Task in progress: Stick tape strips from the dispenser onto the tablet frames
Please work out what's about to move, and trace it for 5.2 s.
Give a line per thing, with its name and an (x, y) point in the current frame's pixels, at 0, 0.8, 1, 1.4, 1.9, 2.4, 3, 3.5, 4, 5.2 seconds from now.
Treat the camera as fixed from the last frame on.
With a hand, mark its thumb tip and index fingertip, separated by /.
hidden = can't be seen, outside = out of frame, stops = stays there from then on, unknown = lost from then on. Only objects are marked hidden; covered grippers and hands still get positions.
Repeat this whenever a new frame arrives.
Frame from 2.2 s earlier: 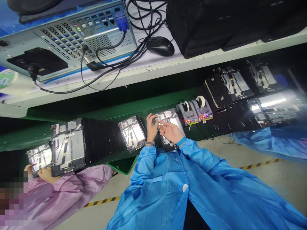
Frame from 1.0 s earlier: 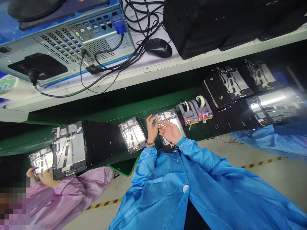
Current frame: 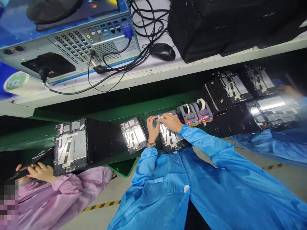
white tape strip: hidden hidden hidden hidden hidden hidden (190, 130) (195, 128) (161, 123) (160, 122)
left hand: (158, 122)/(157, 118) (159, 122)/(158, 118) (159, 123)/(158, 118) (159, 122)/(159, 119) (159, 123)/(159, 119) (159, 122)/(159, 119) (158, 121)/(158, 118) (154, 126)/(153, 123) (156, 127)/(154, 123) (159, 126)/(156, 124)
right hand: (163, 121)/(161, 123) (161, 121)/(159, 124) (161, 122)/(159, 124) (161, 122)/(159, 124) (163, 122)/(161, 123) (165, 123)/(161, 121) (195, 130)/(195, 130) (196, 129)/(195, 131) (164, 125)/(165, 127) (162, 125)/(164, 125)

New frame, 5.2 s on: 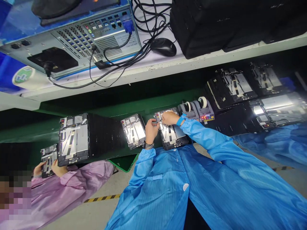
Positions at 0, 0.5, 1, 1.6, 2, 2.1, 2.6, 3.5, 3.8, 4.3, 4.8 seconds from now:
tablet frame with silver backplate: (172, 130) (172, 130) (172, 130) (172, 130) (172, 130) (172, 130) (172, 127) (155, 128) (130, 131) (132, 130) (132, 130)
white tape strip: (160, 119) (163, 118) (168, 119) (168, 119) hidden hidden hidden hidden hidden hidden hidden
white tape strip: hidden hidden hidden hidden hidden hidden hidden hidden hidden (193, 127) (161, 121)
left hand: (159, 123)/(156, 121) (159, 124)/(156, 121) (160, 125)/(158, 121) (175, 137)/(175, 127) (170, 132)/(169, 122) (168, 132)/(167, 123) (158, 123)/(156, 120) (144, 132)/(141, 126) (120, 133)/(117, 129) (122, 133)/(119, 130) (156, 125)/(156, 123)
right hand: (162, 122)/(165, 122) (168, 121)/(168, 121) (171, 120)/(173, 122) (171, 120)/(172, 121) (175, 117)/(182, 118) (180, 117)/(187, 120) (187, 130)/(185, 127) (166, 136)/(165, 124) (178, 128)/(176, 130) (192, 126)/(193, 129) (165, 125)/(166, 125)

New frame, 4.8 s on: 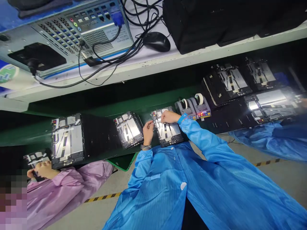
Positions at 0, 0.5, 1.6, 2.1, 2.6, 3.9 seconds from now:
white tape strip: (158, 119) (157, 118) (166, 118) (163, 118) (162, 118) (165, 118)
left hand: (153, 123)/(154, 121) (155, 122)/(154, 121) (172, 135)/(171, 126) stops
right hand: (162, 123)/(163, 123) (162, 121)/(162, 122) (170, 119)/(170, 120) (167, 118)/(166, 119) (166, 118)/(165, 119) (168, 118)/(169, 119)

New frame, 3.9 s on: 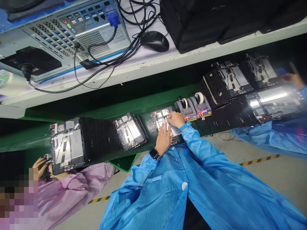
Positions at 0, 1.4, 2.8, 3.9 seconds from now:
white tape strip: hidden (203, 118) (201, 120) (171, 94)
left hand: (172, 135)/(171, 125) (155, 123)/(152, 119) (165, 112)/(162, 107) (169, 113)/(167, 107)
right hand: (168, 118)/(169, 119) (206, 119)/(206, 123) (203, 119)/(207, 121) (171, 111)/(173, 94)

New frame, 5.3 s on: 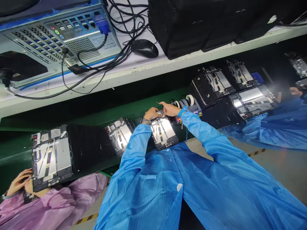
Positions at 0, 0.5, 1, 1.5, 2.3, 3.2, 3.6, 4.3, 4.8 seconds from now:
white tape strip: (158, 103) (158, 103) (159, 99) (165, 101) (144, 112) (144, 113) (150, 119) (152, 123) (153, 121)
left hand: (163, 116)/(159, 112) (164, 117)/(159, 112) (164, 116)/(160, 112) (162, 115)/(159, 111) (150, 125)/(146, 119) (150, 122)/(148, 120) (150, 122)/(146, 119) (150, 122)/(146, 118) (149, 123)/(150, 120)
right hand: (165, 114)/(159, 104) (164, 115)/(159, 105) (164, 114)/(161, 100) (164, 115)/(165, 102) (152, 120)/(145, 113) (152, 119)/(145, 115) (155, 123)/(151, 118) (156, 120)/(152, 121) (157, 118)/(153, 120)

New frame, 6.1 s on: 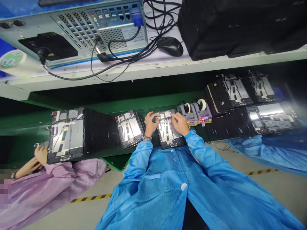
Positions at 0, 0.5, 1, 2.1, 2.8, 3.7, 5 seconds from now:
tablet frame with silver backplate: (170, 129) (166, 127) (129, 127) stops
white tape strip: hidden hidden hidden hidden (193, 127) (184, 126) (159, 119)
left hand: (160, 119)/(159, 116) (160, 133)/(154, 127) unknown
right hand: (174, 119)/(170, 115) (175, 134)/(176, 126) (133, 137)/(137, 124) (132, 131)/(139, 124) (146, 135)/(146, 130) (185, 127)/(185, 129) (162, 123)/(163, 123)

